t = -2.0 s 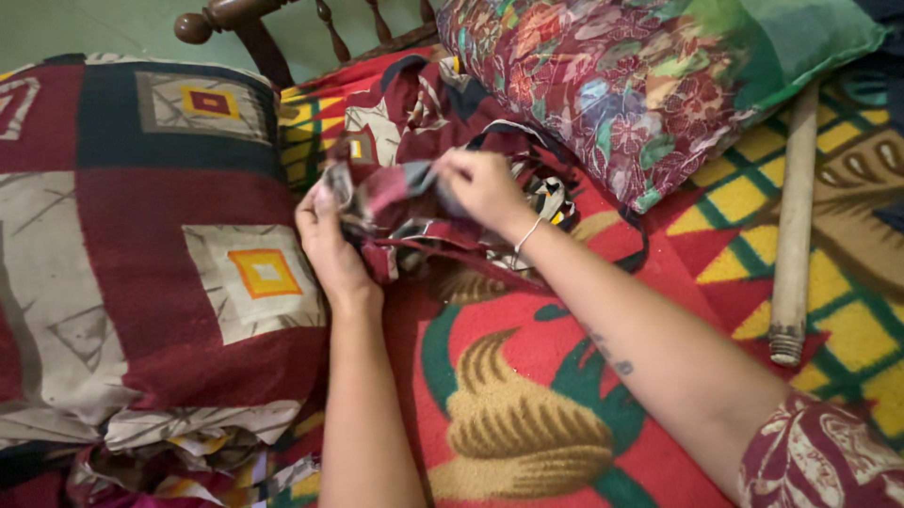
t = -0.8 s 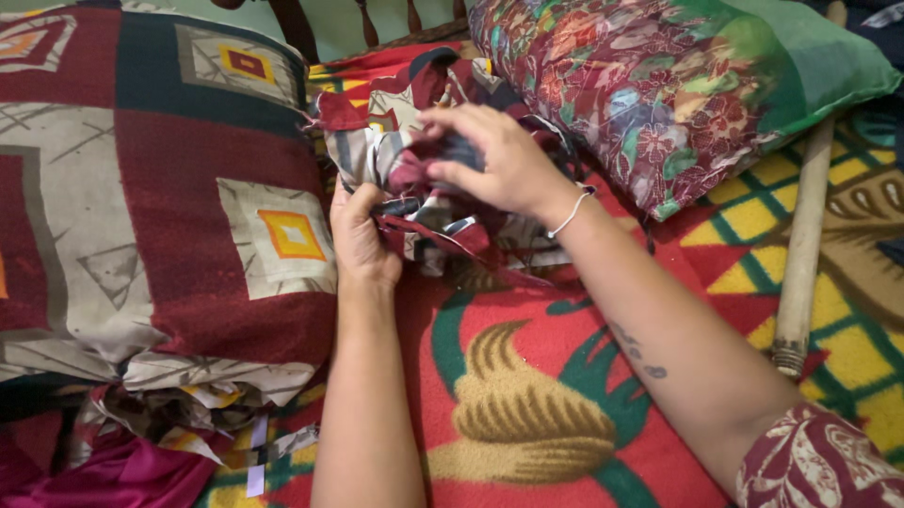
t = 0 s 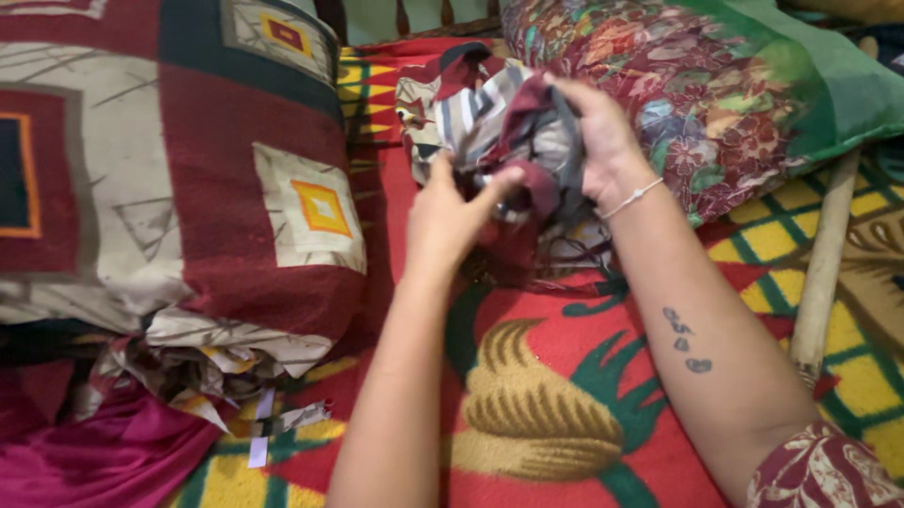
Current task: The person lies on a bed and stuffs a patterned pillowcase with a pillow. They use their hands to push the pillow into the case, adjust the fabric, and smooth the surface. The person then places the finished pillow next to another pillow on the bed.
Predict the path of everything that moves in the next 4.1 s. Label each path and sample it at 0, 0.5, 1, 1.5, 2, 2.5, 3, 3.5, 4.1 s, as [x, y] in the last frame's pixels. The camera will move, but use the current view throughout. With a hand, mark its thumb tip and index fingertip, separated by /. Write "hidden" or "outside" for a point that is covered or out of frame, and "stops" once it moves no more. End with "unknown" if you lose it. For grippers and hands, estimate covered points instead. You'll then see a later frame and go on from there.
maroon, navy and cream patterned pillowcase: [497, 158] [501, 170] [451, 174] [507, 176] [486, 185] [463, 187] [491, 167] [526, 188] [494, 192]
left hand: [517, 176]/[449, 153] [451, 174]/[451, 158] [380, 153]/[399, 147] [397, 151]/[400, 146] [482, 183]/[414, 123] [375, 166]/[378, 147] [422, 184]/[417, 171] [431, 194]/[420, 154] [430, 253]/[446, 237]
right hand: [552, 76]/[535, 89] [560, 87]/[556, 73] [479, 187]/[474, 146] [580, 49]/[561, 65] [496, 139]/[465, 112] [504, 229]/[518, 186] [574, 65]/[547, 75] [594, 185]/[571, 127] [530, 158]/[534, 197]

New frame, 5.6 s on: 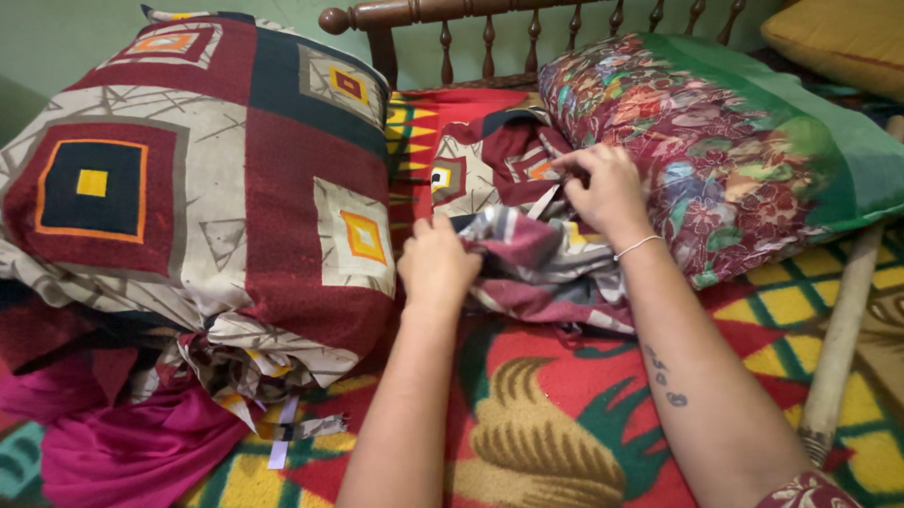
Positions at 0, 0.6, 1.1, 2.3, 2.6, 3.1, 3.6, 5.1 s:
left hand: [474, 252]/[444, 227] [438, 197]/[439, 190] [473, 204]/[415, 175] [460, 198]/[470, 184] [507, 230]/[488, 202] [483, 227]/[468, 201] [464, 221]/[474, 211] [511, 220]/[491, 191]
right hand: [573, 180]/[559, 167] [533, 192]/[519, 179] [507, 220]/[497, 199] [511, 246]/[489, 158] [530, 209]/[521, 200] [542, 215]/[529, 229] [541, 178]/[544, 151] [542, 166]/[527, 179]

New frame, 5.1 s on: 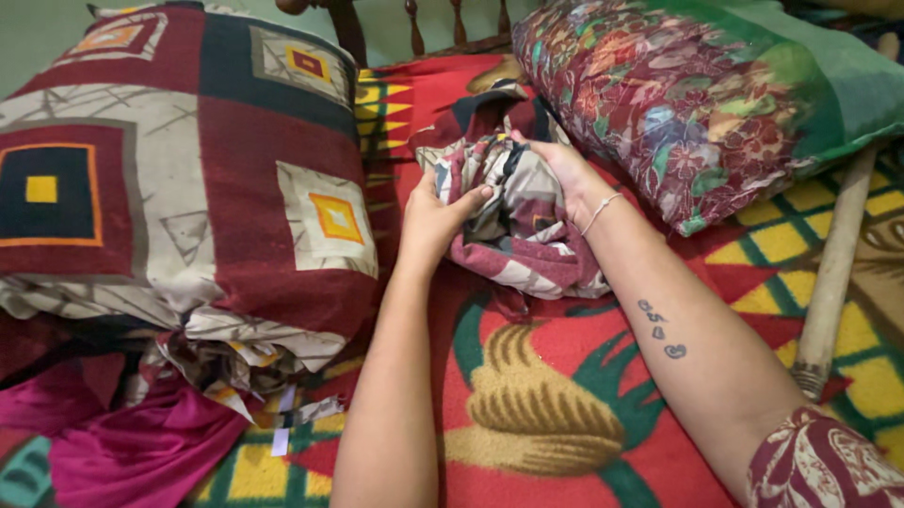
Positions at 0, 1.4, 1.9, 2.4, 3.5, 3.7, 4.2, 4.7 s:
maroon, navy and cream patterned pillowcase: [511, 200] [504, 200] [507, 209] [496, 192] [526, 206] [499, 210] [503, 190] [548, 215]
left hand: [487, 192]/[465, 165] [472, 190]/[453, 172] [433, 171]/[444, 158] [422, 157]/[433, 133] [497, 216]/[457, 153] [414, 183]/[413, 164] [407, 174]/[407, 153] [446, 222]/[461, 191]
right hand: [516, 133]/[503, 149] [514, 149]/[501, 164] [511, 137]/[502, 167] [473, 163]/[472, 116] [497, 182]/[485, 165] [499, 205]/[487, 133] [587, 135]/[563, 123] [607, 174]/[598, 152]

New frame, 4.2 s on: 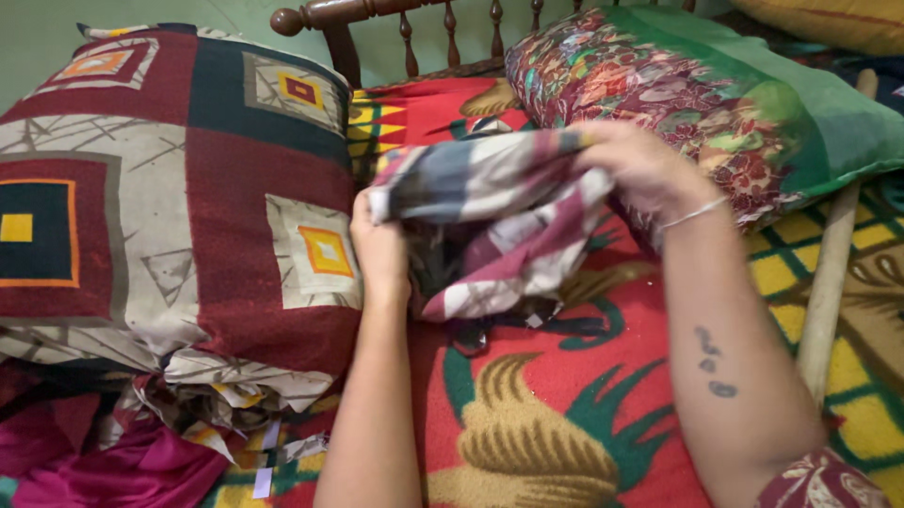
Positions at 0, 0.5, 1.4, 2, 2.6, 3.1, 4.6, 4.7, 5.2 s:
maroon, navy and cream patterned pillowcase: [492, 219] [536, 244] [519, 271] [511, 239] [510, 257] stops
left hand: [393, 202]/[393, 181] [433, 251]/[448, 220] [452, 242]/[408, 222] [396, 214]/[384, 184] [435, 234]/[401, 209] stops
right hand: [575, 165]/[551, 153] [595, 205]/[585, 180] [513, 214]/[531, 174] [587, 133]/[594, 91] [549, 211]/[549, 180] stops

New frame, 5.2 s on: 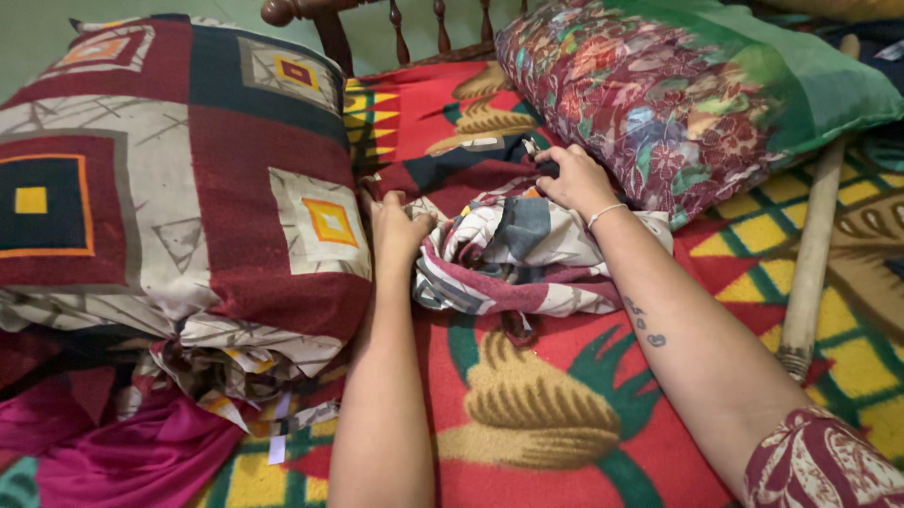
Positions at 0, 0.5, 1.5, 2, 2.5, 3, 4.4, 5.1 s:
maroon, navy and cream patterned pillowcase: [506, 233] [505, 232] [504, 235] [505, 234] [508, 233] [515, 229] [533, 229] [515, 213]
left hand: [433, 215]/[402, 196] [431, 218]/[403, 199] [432, 226]/[404, 207] [435, 225]/[407, 207] [434, 220]/[407, 198] [457, 208]/[412, 178] [455, 246]/[419, 231] [407, 217]/[419, 204]
right hand: [538, 184]/[538, 160] [537, 185]/[537, 160] [537, 187]/[536, 162] [538, 186]/[537, 162] [538, 185]/[539, 160] [543, 147]/[557, 101] [557, 202]/[547, 200] [501, 216]/[502, 162]

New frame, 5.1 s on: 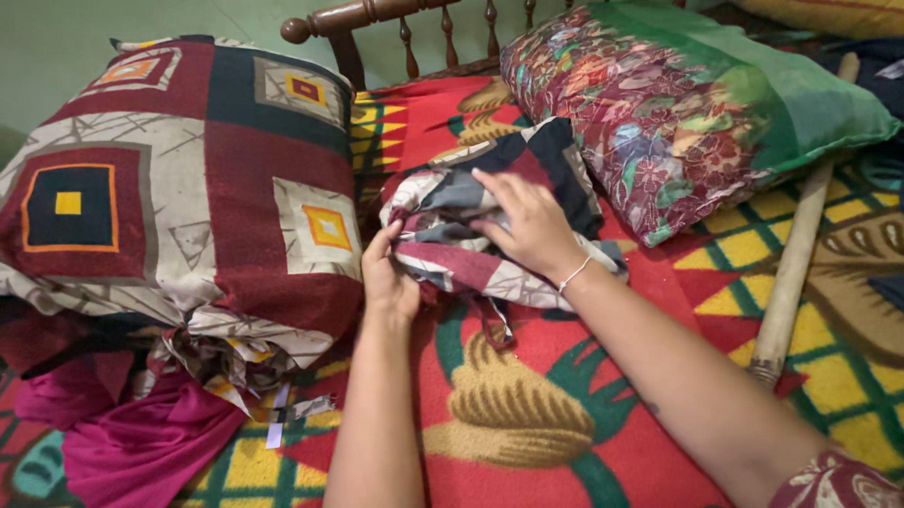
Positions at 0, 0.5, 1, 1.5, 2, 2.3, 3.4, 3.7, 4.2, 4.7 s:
maroon, navy and cream patterned pillowcase: [494, 223] [501, 242] [504, 233] [500, 231] [481, 233] [480, 241] [495, 223] [498, 232] [516, 222] [465, 165]
left hand: [396, 224]/[409, 213] [457, 241]/[470, 243] [410, 216]/[426, 215] [497, 253]/[460, 211] [391, 241]/[387, 230] [389, 252]/[396, 243] [421, 238]/[375, 220] [403, 236]/[408, 234] [389, 223]/[401, 219] [409, 218]/[365, 183]
right hand: [479, 226]/[479, 176] [543, 168]/[526, 183] [474, 238]/[458, 195] [503, 196]/[503, 194] [469, 239]/[467, 191] [492, 214]/[487, 201] [570, 149]/[557, 144] [539, 232]/[541, 190] [603, 174]/[577, 166] [536, 107]/[523, 54]

